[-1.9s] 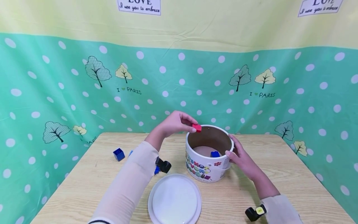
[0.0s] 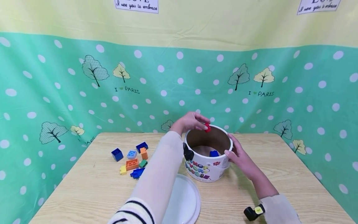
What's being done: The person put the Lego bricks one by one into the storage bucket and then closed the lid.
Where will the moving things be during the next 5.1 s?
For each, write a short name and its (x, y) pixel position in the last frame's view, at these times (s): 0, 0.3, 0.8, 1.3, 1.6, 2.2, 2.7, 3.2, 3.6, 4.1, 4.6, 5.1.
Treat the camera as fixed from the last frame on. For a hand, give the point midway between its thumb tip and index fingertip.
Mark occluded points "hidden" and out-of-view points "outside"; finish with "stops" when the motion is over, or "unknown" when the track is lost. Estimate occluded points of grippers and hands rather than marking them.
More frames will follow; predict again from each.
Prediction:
red Lego brick: (208, 128) (205, 155) stops
left hand: (207, 126) (207, 126) (194, 122) (175, 134) (166, 139) (152, 147) (140, 155) (130, 159) (124, 162) (120, 169) (120, 173) (119, 173)

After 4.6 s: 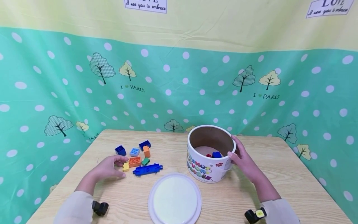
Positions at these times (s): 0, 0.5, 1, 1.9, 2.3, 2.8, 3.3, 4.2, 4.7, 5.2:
yellow Lego brick: (126, 167) (125, 167) (124, 163) (140, 155) (146, 152) (153, 146) (165, 141) (186, 125) (199, 119) (212, 119)
left hand: (124, 170) (123, 170) (121, 165) (138, 158) (144, 154) (152, 149) (163, 143) (185, 127) (198, 121) (211, 121)

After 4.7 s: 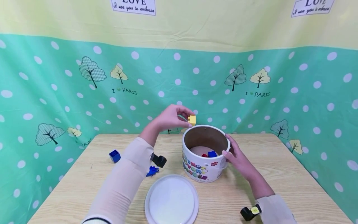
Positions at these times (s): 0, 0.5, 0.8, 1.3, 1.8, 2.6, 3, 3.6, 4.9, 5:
yellow Lego brick: (192, 119) (205, 118) (211, 118) (216, 121) (212, 132) hidden hidden hidden hidden hidden
left hand: (192, 121) (204, 120) (211, 119) (215, 123) (211, 132) (201, 130) (195, 134) (181, 140) (136, 155) (132, 156)

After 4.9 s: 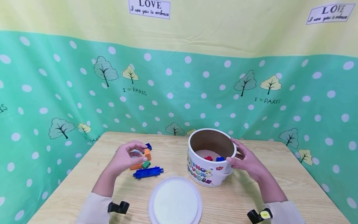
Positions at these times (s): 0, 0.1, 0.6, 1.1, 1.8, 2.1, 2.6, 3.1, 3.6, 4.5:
dark blue square Lego brick: (122, 154) (122, 154) (122, 154) (122, 154) (122, 154) (122, 154) (121, 153) (121, 154) (126, 151) (143, 151)
left hand: (144, 154) (140, 154) (125, 156) (114, 154) (116, 151) (118, 150) (119, 153) (119, 154) (123, 152) (141, 152)

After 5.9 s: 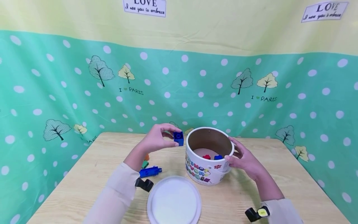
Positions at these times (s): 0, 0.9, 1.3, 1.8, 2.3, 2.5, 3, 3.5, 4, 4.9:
dark blue square Lego brick: (178, 138) (195, 130) (204, 129) (212, 128) (214, 131) (213, 131) (202, 156) stops
left hand: (178, 139) (195, 131) (203, 130) (212, 128) (214, 131) (213, 130) (212, 127) (211, 128) (204, 131) (184, 140)

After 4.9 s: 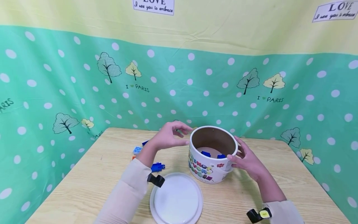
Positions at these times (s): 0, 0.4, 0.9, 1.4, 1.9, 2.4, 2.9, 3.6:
left hand: (188, 138) (177, 139) (165, 144) (152, 148) (144, 153) (136, 156) (133, 159) (133, 162)

